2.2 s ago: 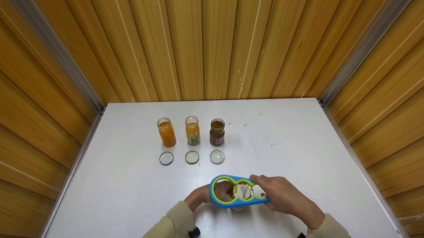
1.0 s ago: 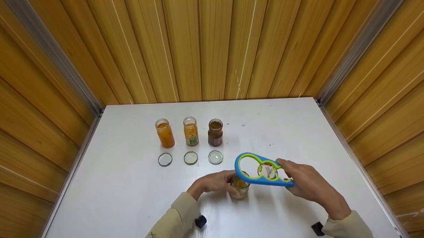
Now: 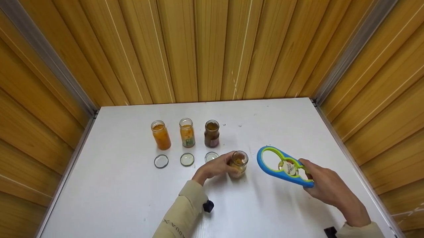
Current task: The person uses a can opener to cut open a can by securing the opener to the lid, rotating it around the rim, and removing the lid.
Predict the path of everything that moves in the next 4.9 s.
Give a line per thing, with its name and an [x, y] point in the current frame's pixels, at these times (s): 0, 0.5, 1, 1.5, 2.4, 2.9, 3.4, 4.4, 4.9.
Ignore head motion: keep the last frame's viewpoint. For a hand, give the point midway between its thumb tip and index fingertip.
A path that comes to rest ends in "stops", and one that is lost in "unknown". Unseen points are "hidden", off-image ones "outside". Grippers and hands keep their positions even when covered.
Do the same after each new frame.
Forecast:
blue and green jar opener: [284, 167] [285, 166] [285, 166] [282, 166] [284, 169] [283, 170] [281, 168] [270, 166] [263, 168]
glass jar partly filled with yellow fruit: [238, 164] [241, 157] [240, 145] [240, 138] [238, 130] [238, 130] [238, 130] [236, 134] [236, 134]
round metal lid with printed top: [289, 168] [290, 167] [289, 167] [287, 168] [288, 171] [288, 172] [285, 169] [274, 168] [268, 170]
left hand: [245, 167] [248, 160] [247, 147] [246, 139] [243, 132] [243, 133] [241, 135] [240, 145] [247, 162]
right hand: [304, 177] [305, 176] [304, 176] [302, 177] [303, 180] [303, 181] [300, 178] [289, 176] [283, 177]

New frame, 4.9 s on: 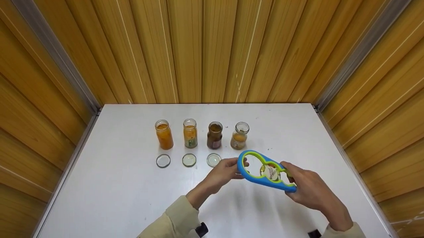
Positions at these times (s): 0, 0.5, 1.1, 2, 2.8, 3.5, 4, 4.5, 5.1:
blue and green jar opener: [266, 171] [260, 174] [252, 179] [245, 188] [244, 191] [242, 191] [246, 187] [258, 181] [276, 177]
round metal lid with printed top: [270, 173] [264, 175] [256, 181] [251, 189] [249, 192] [248, 192] [246, 191] [236, 192] [230, 182]
left hand: [250, 164] [252, 174] [251, 177] [253, 186] [253, 188] [252, 189] [250, 186] [240, 184] [231, 178]
right hand: [285, 180] [279, 184] [270, 188] [263, 194] [262, 197] [260, 196] [263, 193] [275, 190] [293, 187]

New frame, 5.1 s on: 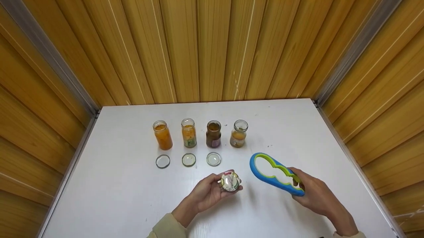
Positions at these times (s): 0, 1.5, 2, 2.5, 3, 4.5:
blue and green jar opener: [276, 174] [287, 167] [290, 160] [288, 158] [287, 157] hidden
round metal lid with printed top: [230, 181] [238, 154] [240, 156] [240, 160] stops
left hand: [231, 176] [245, 154] [248, 156] stops
right hand: [293, 184] [301, 181] [305, 174] [304, 173] [302, 172] unknown

